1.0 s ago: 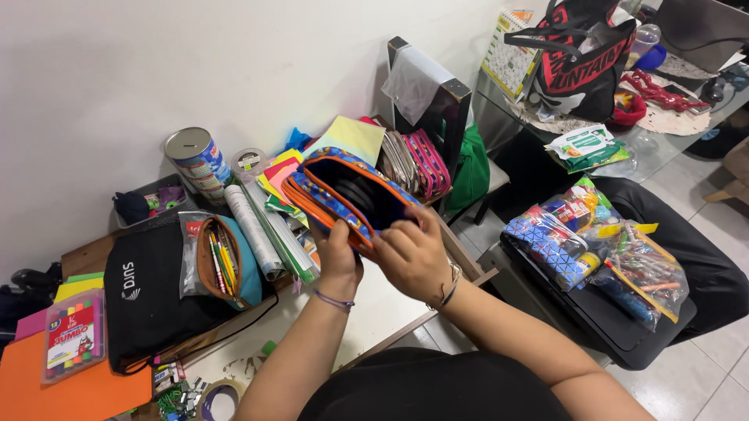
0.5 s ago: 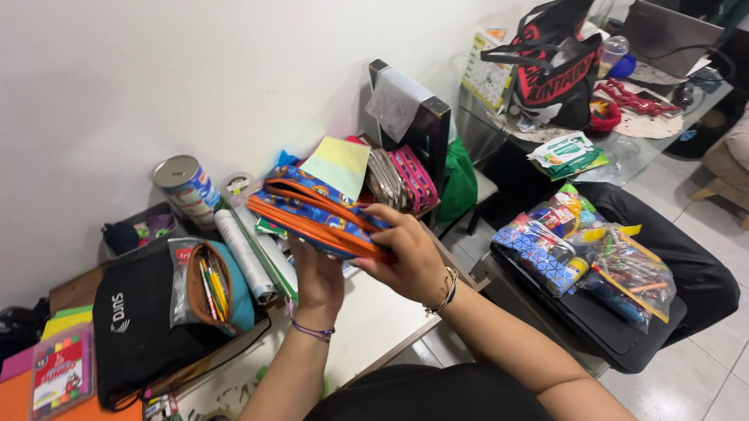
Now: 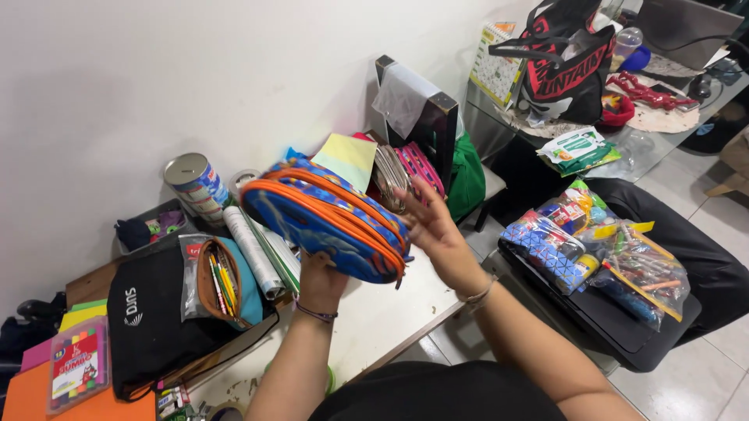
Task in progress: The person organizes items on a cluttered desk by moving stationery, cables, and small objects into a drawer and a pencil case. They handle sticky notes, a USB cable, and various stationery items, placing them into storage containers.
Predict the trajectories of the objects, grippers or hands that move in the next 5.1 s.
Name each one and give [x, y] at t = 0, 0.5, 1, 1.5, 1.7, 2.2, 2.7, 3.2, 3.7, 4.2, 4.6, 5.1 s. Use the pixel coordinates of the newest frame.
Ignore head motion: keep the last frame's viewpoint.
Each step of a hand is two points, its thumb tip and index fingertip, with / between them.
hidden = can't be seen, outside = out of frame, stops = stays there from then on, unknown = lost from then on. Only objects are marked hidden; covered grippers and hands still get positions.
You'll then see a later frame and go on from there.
blue pencil case with orange zippers: [328, 222] [317, 221] [328, 227] [398, 282] [379, 246] [372, 231] [353, 215] [395, 236] [409, 260] [499, 266] [597, 238] [569, 226]
left hand: [335, 240]/[320, 247] [327, 234]/[316, 253] [318, 235]/[318, 252] [384, 318]/[389, 259] [384, 280]/[372, 229] [396, 244]/[375, 225] [371, 228]/[354, 221] [398, 269]/[377, 225] [417, 284]/[399, 243] [531, 273]/[506, 250] [599, 231]/[572, 213] [519, 265]/[505, 249]
right hand: [403, 245]/[413, 189] [395, 257]/[398, 246] [410, 259]/[407, 258] [399, 203]/[399, 196] [405, 183]/[389, 166] [403, 207]/[404, 198] [431, 214]/[400, 227] [457, 240]/[459, 218] [462, 256]/[486, 219] [547, 256]/[531, 261] [601, 276]/[608, 267] [560, 248]/[566, 250]

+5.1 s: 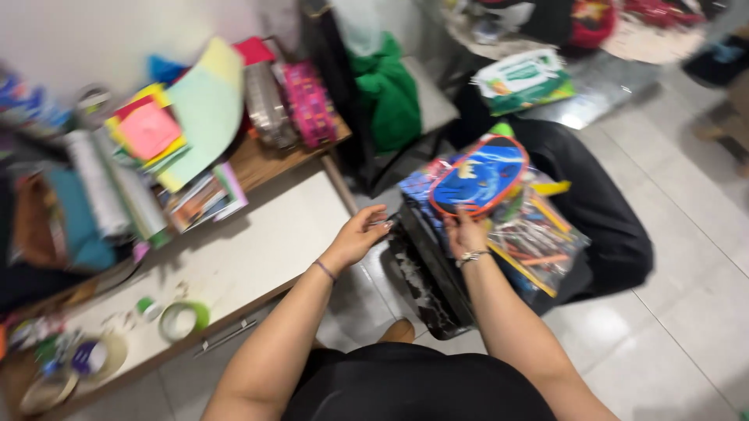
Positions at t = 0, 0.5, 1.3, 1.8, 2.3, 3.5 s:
green tape roll: [184, 320] [184, 320] [184, 320] [194, 308] [209, 255] [199, 167]
beige tape roll with purple core: [98, 355] [98, 355] [98, 355] [98, 355] [94, 346] [214, 148]
left hand: [389, 227]/[384, 205] [281, 272]/[278, 248] outside/[66, 409] [117, 355]/[119, 354] [114, 349]/[118, 351] [195, 202]/[193, 186]
right hand: [458, 204]/[467, 206] [342, 256]/[334, 252] [188, 321]/[199, 313] [206, 317]/[210, 299] [210, 265]/[236, 253] [239, 179]/[234, 164]

